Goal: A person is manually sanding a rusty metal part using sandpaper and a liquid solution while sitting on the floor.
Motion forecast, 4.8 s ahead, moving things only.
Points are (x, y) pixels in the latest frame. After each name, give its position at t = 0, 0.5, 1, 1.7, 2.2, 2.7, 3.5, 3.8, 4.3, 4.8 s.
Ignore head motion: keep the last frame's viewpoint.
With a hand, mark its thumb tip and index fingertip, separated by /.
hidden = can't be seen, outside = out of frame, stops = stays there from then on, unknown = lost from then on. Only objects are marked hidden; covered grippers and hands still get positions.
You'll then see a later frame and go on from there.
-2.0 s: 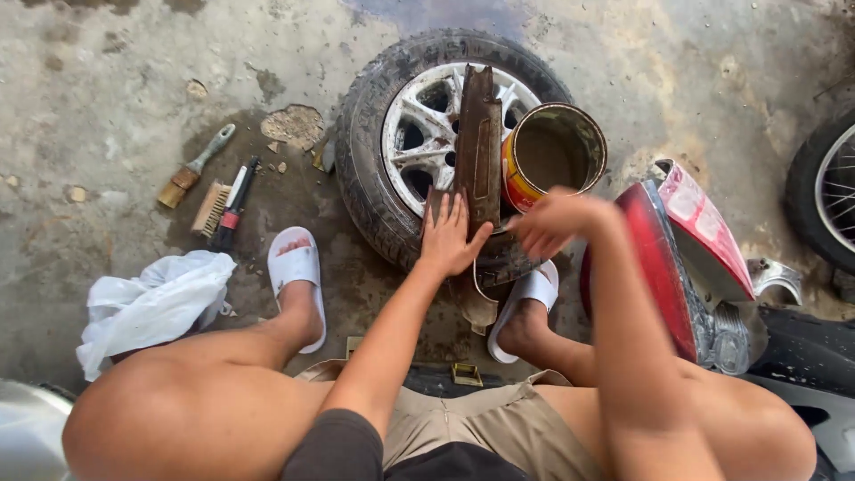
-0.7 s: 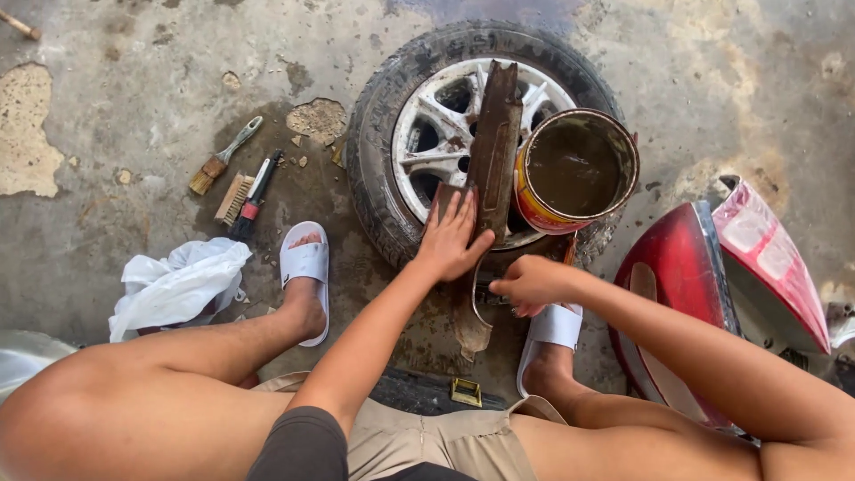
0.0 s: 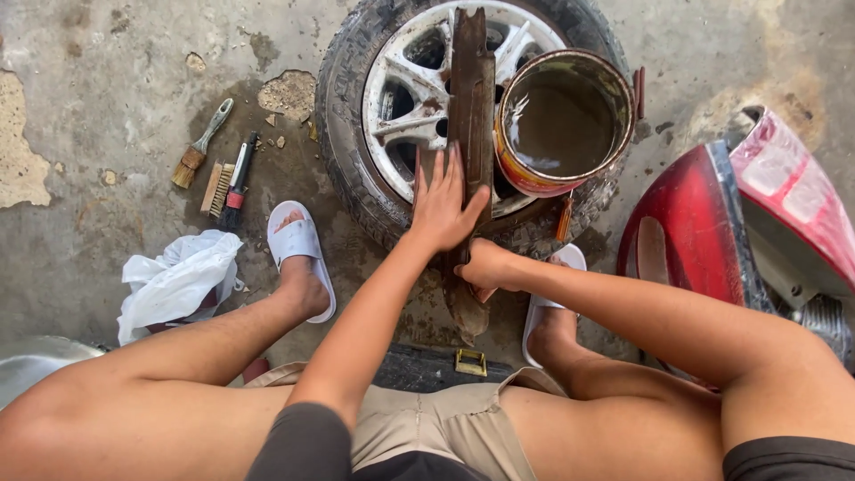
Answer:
folded reddish-brown sandpaper: (436, 171) (437, 194) (439, 155) (439, 175) (444, 118) (439, 119) (422, 236) (438, 232) (412, 221) (418, 213)
left hand: (489, 190)/(460, 151) (484, 226)/(462, 183) (489, 189)/(465, 146) (489, 218)/(466, 168) (496, 145)/(471, 105) (491, 137)/(467, 105) (471, 281)/(449, 231) (491, 253)/(463, 216) (454, 248)/(439, 208) (466, 247)/(447, 207)
right hand: (457, 267)/(464, 268) (459, 265)/(470, 267) (460, 264)/(470, 265) (463, 257)/(472, 263) (463, 259)/(468, 262) (461, 256)/(470, 258) (460, 253)/(473, 252) (460, 264)/(474, 248) (462, 272)/(474, 233) (440, 286)/(441, 251)

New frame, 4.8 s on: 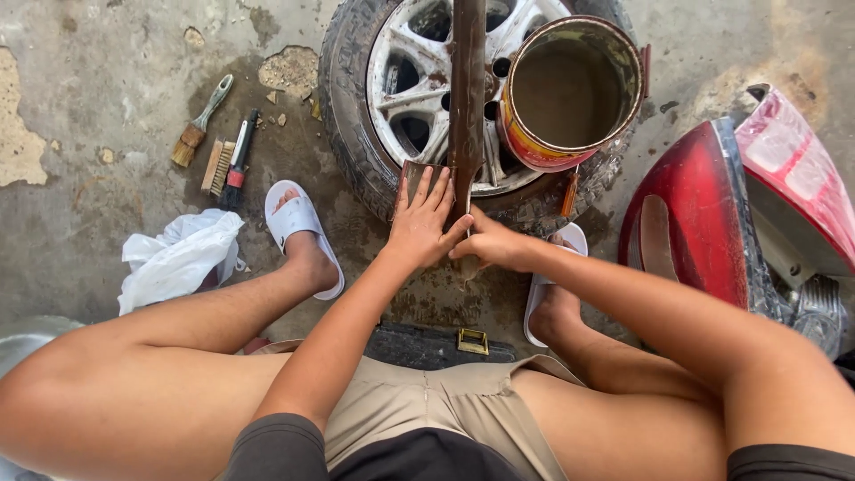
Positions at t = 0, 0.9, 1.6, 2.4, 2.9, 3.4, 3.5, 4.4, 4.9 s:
long rusty metal part: (466, 131) (442, 144) (454, 138) (457, 131) (458, 142) (454, 143) stops
folded reddish-brown sandpaper: (422, 187) (395, 217) (400, 204) (407, 142) (408, 176) (402, 197) (407, 188) (413, 127) (405, 170)
left hand: (470, 222)/(452, 183) (451, 261)/(424, 211) (447, 246)/(428, 199) (462, 189)/(437, 135) (449, 216)/(436, 169) (442, 252)/(430, 195) (442, 249)/(434, 191) (464, 168)/(443, 119) (446, 198)/(435, 159)
right hand: (443, 259)/(445, 225) (442, 246)/(419, 262) (442, 237)/(419, 247) (443, 232)/(412, 244) (450, 225)/(420, 241) stops

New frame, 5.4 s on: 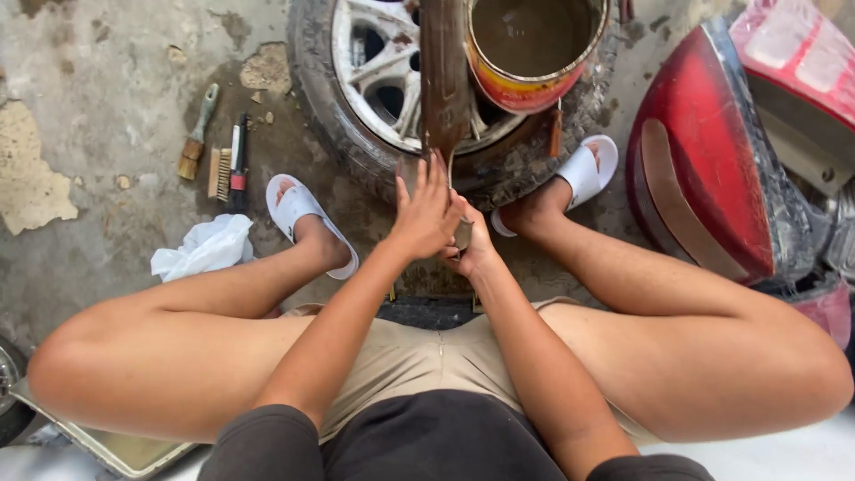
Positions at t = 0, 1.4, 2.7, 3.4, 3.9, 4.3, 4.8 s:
long rusty metal part: (446, 107) (439, 101) (440, 88) (441, 72) (437, 77) (440, 88) (437, 97)
folded reddish-brown sandpaper: (422, 183) (420, 139) (424, 97) (425, 26) (422, 55) (415, 42) (412, 54)
left hand: (461, 198)/(443, 160) (481, 154)/(441, 115) (476, 103)/(444, 75) (466, 33)/(447, 2) (471, 61)/(442, 32) (458, 66)/(443, 29) (460, 80)/(444, 43)
right hand: (457, 191)/(440, 208) (465, 204)/(438, 212) (459, 190)/(437, 212) (455, 192)/(439, 213) (453, 193)/(436, 214) (454, 198)/(420, 208) (452, 203)/(420, 214)

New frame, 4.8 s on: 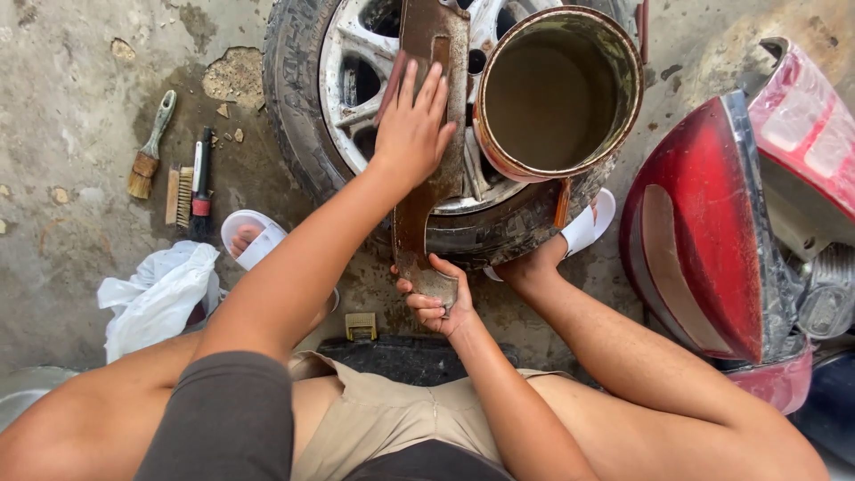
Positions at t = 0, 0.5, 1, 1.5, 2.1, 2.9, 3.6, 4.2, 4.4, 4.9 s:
long rusty metal part: (429, 140) (437, 136) (433, 154) (440, 163) (432, 167) (427, 178) (422, 185) (432, 179) (428, 189) (432, 189)
folded reddish-brown sandpaper: (405, 84) (415, 89) (414, 157) (425, 112) (412, 126) (414, 166) (414, 184) (428, 138) (424, 124) (427, 130)
left hand: (457, 124)/(442, 77) (464, 121)/(449, 77) (466, 190)/(449, 141) (481, 142)/(458, 96) (470, 159)/(449, 112) (472, 214)/(444, 158) (469, 214)/(444, 167) (475, 165)/(456, 123) (479, 146)/(454, 105) (474, 153)/(455, 106)
right hand: (435, 258)/(399, 267) (442, 259)/(400, 273) (424, 282)/(415, 293) (417, 271)/(424, 304) (403, 280)/(413, 308) (457, 269)/(463, 285) (478, 84)/(462, 113) (436, 224)/(438, 207) (436, 225)/(442, 210) (440, 222)/(446, 210)

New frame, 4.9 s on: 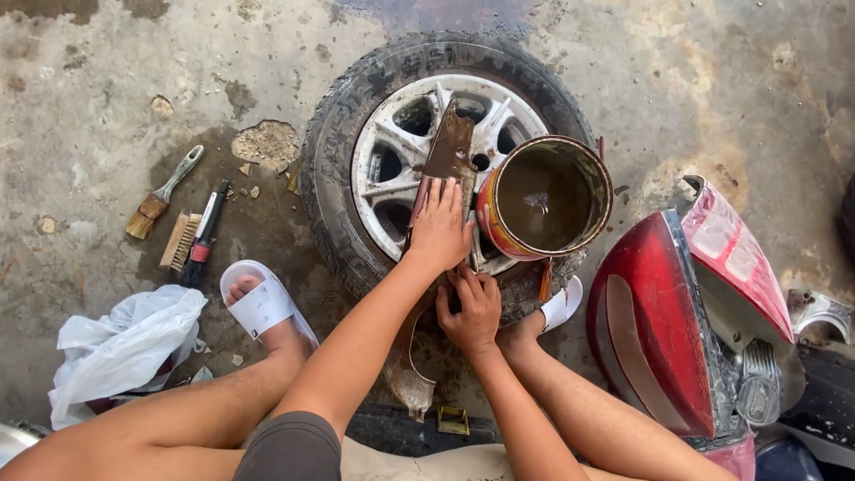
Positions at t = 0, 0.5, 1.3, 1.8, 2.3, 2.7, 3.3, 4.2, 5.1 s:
long rusty metal part: (434, 251) (436, 241) (431, 236) (431, 232) (428, 233) (429, 235) (431, 230) (436, 225) (429, 229)
folded reddish-brown sandpaper: (432, 202) (432, 186) (418, 185) (422, 171) (412, 207) (426, 166) (413, 190) (407, 232) (409, 173)
left hand: (471, 223)/(456, 184) (470, 215)/(461, 174) (447, 210)/(441, 176) (454, 200)/(449, 170) (442, 237)/(441, 206) (450, 194)/(447, 171) (430, 231)/(425, 213) (441, 261)/(439, 233) (428, 209)/(422, 189)

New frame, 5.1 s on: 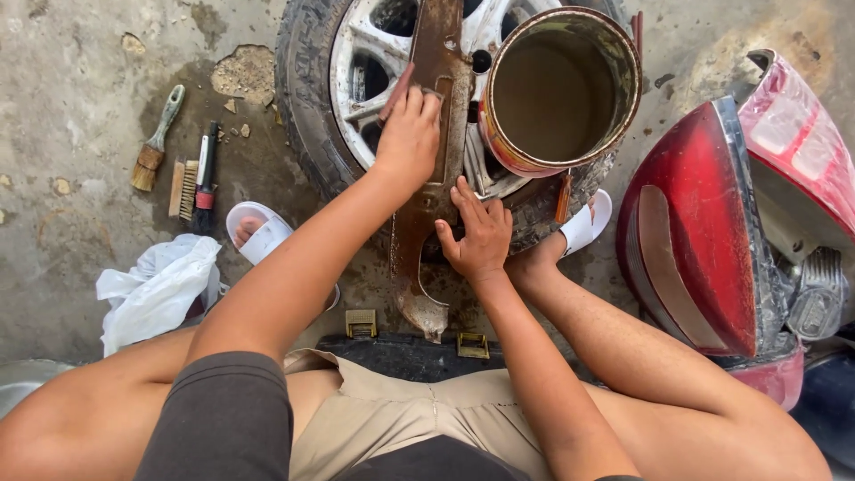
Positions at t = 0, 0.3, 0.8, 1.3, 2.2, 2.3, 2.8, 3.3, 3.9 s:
folded reddish-brown sandpaper: (403, 96) (399, 170) (411, 102) (421, 87) (406, 154) (406, 122) (410, 156) (422, 113) (422, 197)
left hand: (428, 137)/(421, 113) (421, 205)/(419, 177) (431, 150)/(422, 125) (432, 125)/(425, 109) (448, 187)/(427, 144) (459, 163)/(440, 117) (470, 195)/(443, 140) (480, 153)/(458, 99) (479, 240)/(453, 184)
right hand: (438, 218)/(454, 189) (444, 215)/(452, 188) (444, 214)/(457, 189) (443, 214)/(457, 188) (437, 219)/(454, 186) (436, 219)/(455, 187) (441, 223)/(451, 201) (442, 228)/(448, 209) (582, 36)/(592, 52)

